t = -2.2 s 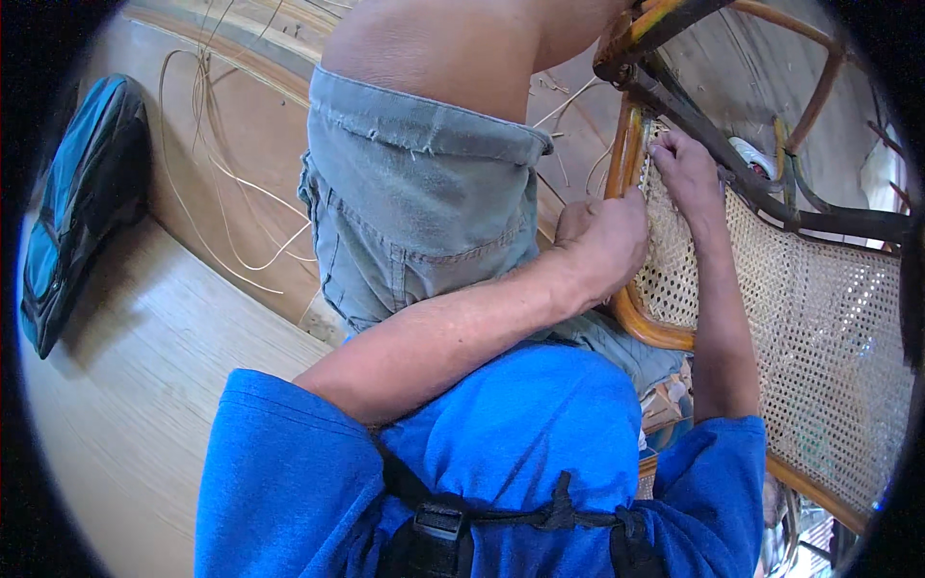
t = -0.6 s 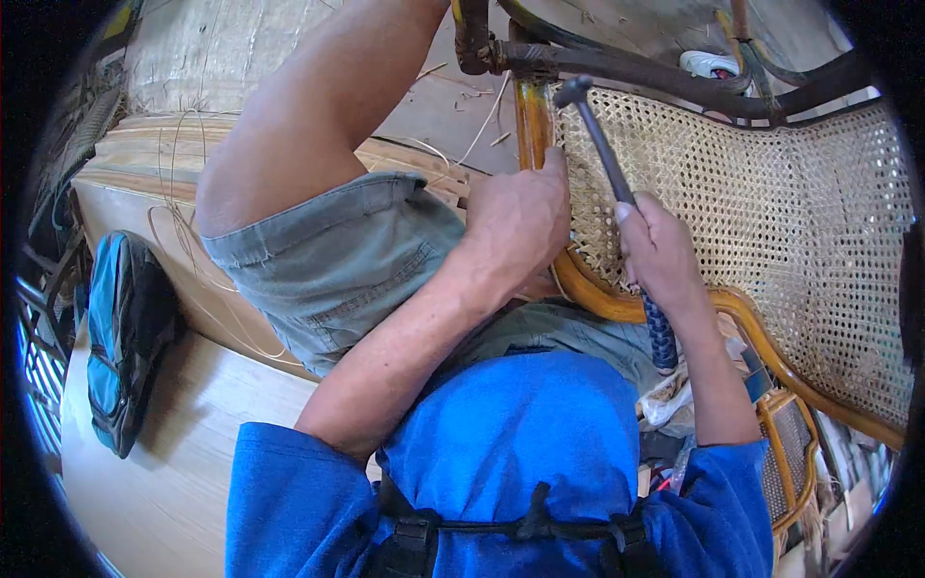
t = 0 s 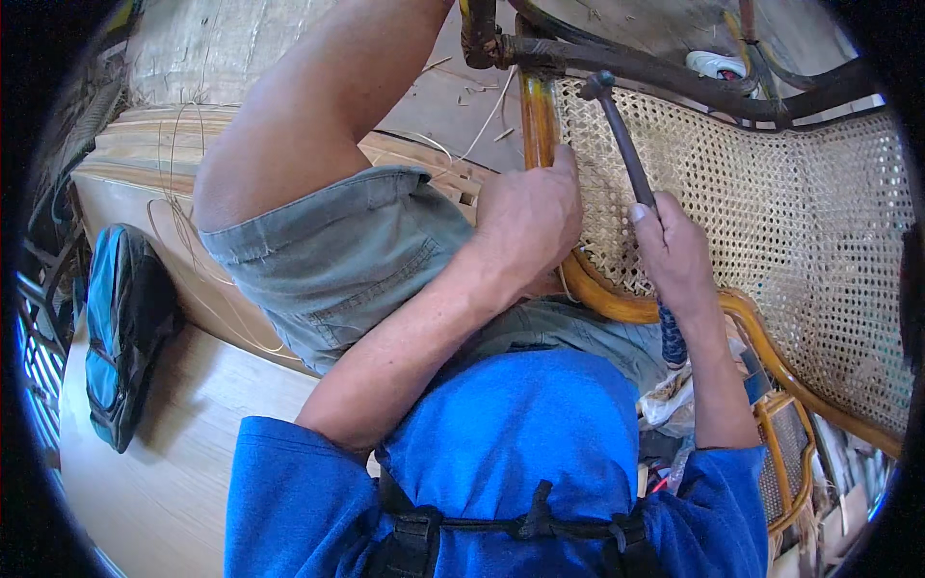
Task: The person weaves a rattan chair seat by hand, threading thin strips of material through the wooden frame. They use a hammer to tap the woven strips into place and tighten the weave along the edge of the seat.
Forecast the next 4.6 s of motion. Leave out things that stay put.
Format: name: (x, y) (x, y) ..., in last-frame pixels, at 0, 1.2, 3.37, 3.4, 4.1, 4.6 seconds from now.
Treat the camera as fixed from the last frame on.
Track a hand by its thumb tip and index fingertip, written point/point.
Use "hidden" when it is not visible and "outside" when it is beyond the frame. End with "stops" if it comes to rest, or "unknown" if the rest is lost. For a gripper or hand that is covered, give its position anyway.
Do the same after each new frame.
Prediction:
hammer with blue wrapped handle: (649, 214) (698, 193) (665, 182) stops
thin rattan strip: (564, 282) hidden (427, 188) (428, 186) (440, 223) (452, 173)
left hand: (560, 198)/(548, 156) (553, 184)/(547, 159) (527, 89)/(519, 100) (523, 87)/(516, 100) (518, 92)/(517, 90) (545, 97)/(536, 107)
right hand: (635, 211)/(646, 223) (687, 182)/(688, 166) (700, 393)/(694, 389) (681, 394)/(673, 391) (680, 438)/(676, 437) (794, 69)/(736, 50)

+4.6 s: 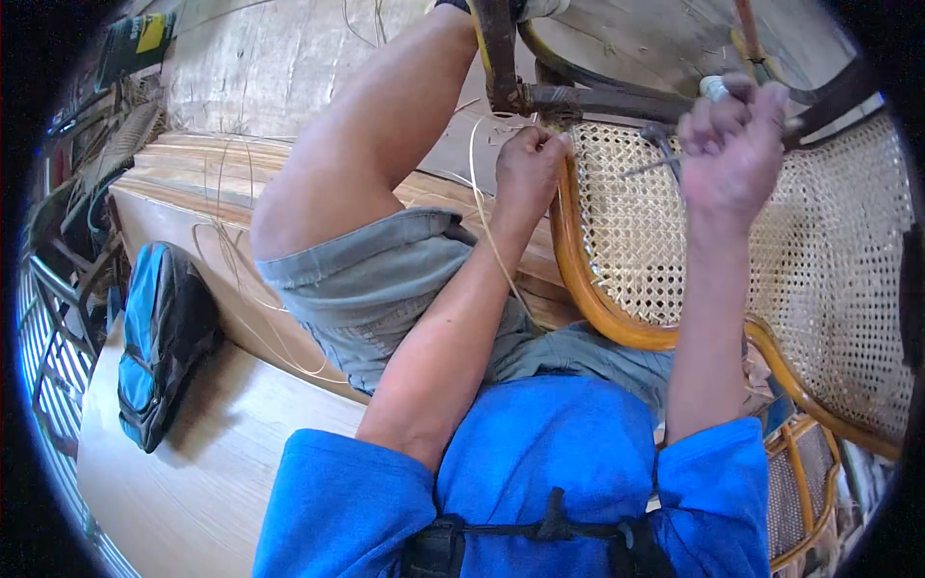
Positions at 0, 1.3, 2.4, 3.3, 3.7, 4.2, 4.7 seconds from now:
thin metal awl: (708, 147) (655, 136) (631, 112) (657, 115) (636, 107) (635, 109) (657, 132)
thin rattan strip: (481, 214) (466, 227) (476, 223) (488, 229) (484, 229) stops
right hand: (782, 90)/(727, 81) (710, 88)/(657, 93) (648, 42)/(628, 56) (695, 57)/(653, 76) (660, 47)/(619, 76) (660, 55)/(619, 80) (717, 106)/(680, 106)

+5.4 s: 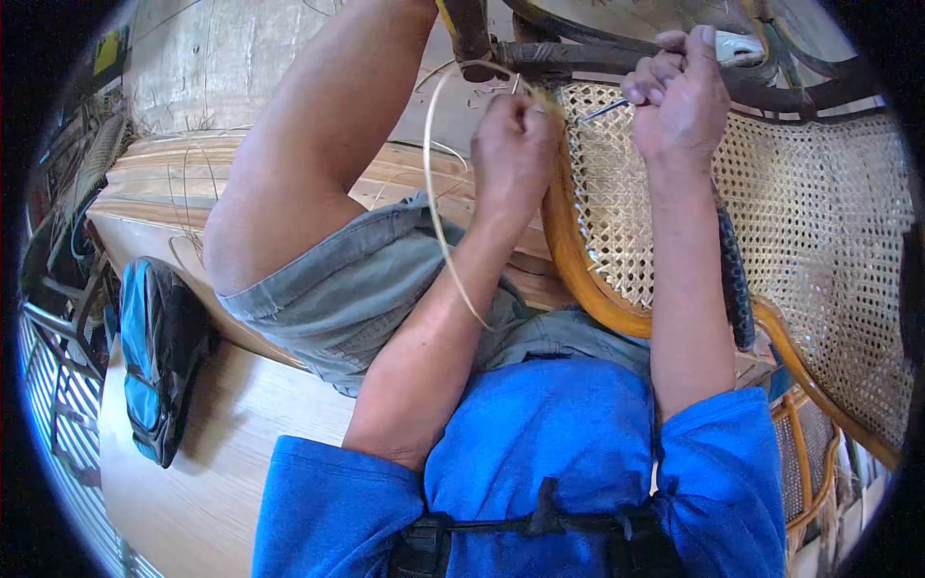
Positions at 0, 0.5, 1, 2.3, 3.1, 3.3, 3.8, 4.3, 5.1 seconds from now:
thin metal awl: (658, 90) (760, 144) hidden hidden hidden hidden hidden hidden hidden
thin rattan strip: (431, 195) (453, 221) (450, 195) (619, 229) (653, 333) (642, 337) (616, 332) (475, 240) (583, 272)
left hand: (534, 111)/(533, 115) (518, 125)/(522, 122) (530, 98)/(526, 109) (615, 220)/(601, 129) (676, 325)/(679, 307) (671, 320)/(674, 295) (638, 282)/(634, 264) (471, 321)/(453, 264) (572, 198)/(560, 150)
right hand: (708, 30)/(664, 40) (767, 95)/(733, 121) (656, 388)/(658, 395) (658, 210)/(643, 178) (713, 316)/(703, 280) (707, 297)/(688, 269) (673, 260)/(648, 254) (623, 111)/(615, 115) (578, 112)/(572, 104)

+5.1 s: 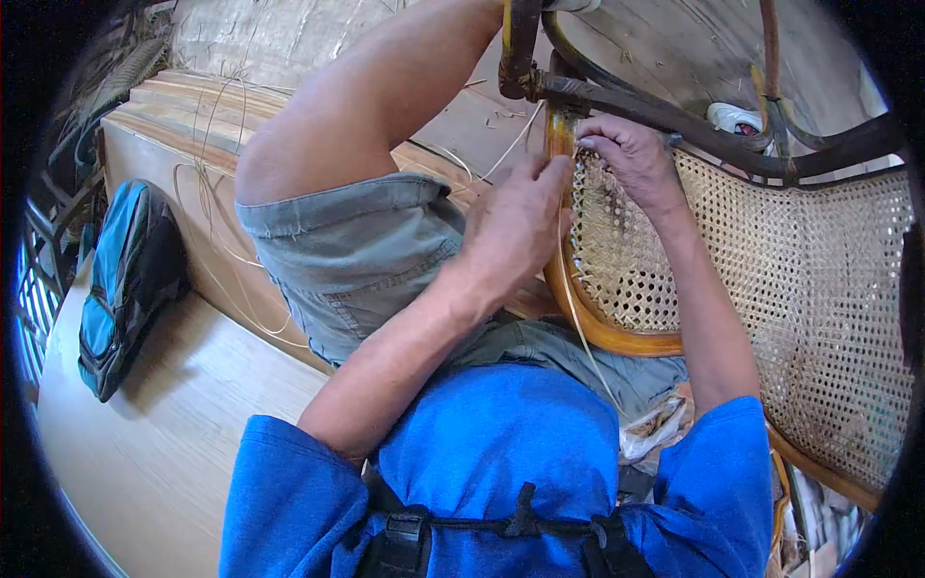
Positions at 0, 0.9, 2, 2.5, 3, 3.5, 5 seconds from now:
hammer with blue wrapped handle: (730, 362) (730, 362) (730, 362) (730, 362) (679, 250) (633, 220) (597, 200)
thin rattan strip: (565, 282) (610, 280) (618, 275) (614, 282) (591, 281) stops
left hand: (569, 212)/(567, 170) (608, 228)/(602, 200) (607, 230)/(609, 198) (604, 231)/(603, 206) (598, 226)/(595, 196) (581, 237)/(576, 211) (579, 240)/(577, 216)
right hand: (587, 143)/(584, 136) (589, 149)/(581, 134) (597, 165)/(579, 158) (619, 134)/(612, 113) (690, 271)/(690, 269) (643, 281)/(657, 271) (621, 257)/(636, 256)

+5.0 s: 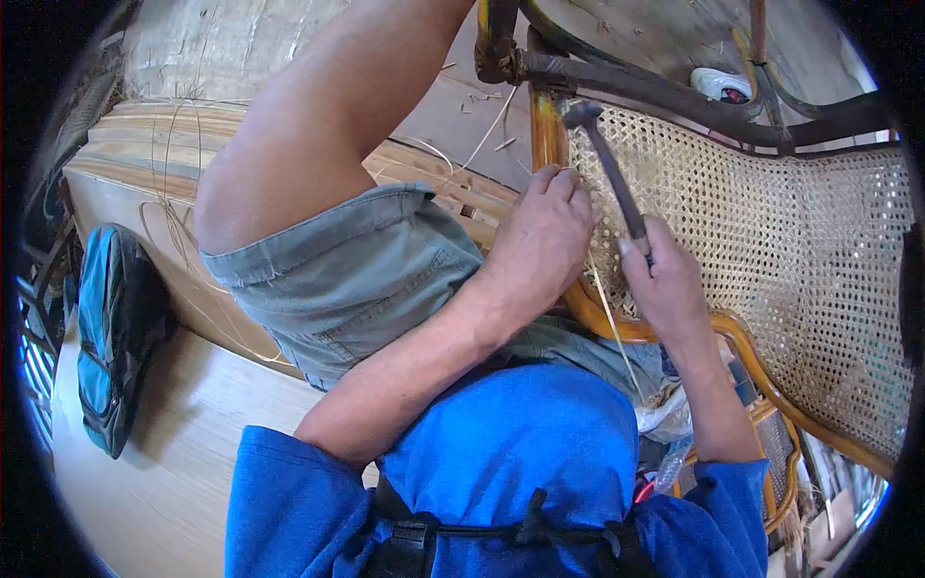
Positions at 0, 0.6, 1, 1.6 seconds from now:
hammer with blue wrapped handle: (640, 238) (645, 235) (639, 243) (697, 223)
thin rattan strip: (596, 272) (590, 266) (587, 265) (563, 267)
left hand: (576, 229)/(571, 202) (589, 220)/(578, 201) (579, 227)/(577, 200) (571, 117)/(569, 131)
right hand: (623, 243)/(638, 240) (624, 241)/(639, 246) (619, 239)/(638, 247) (660, 234)/(666, 237)

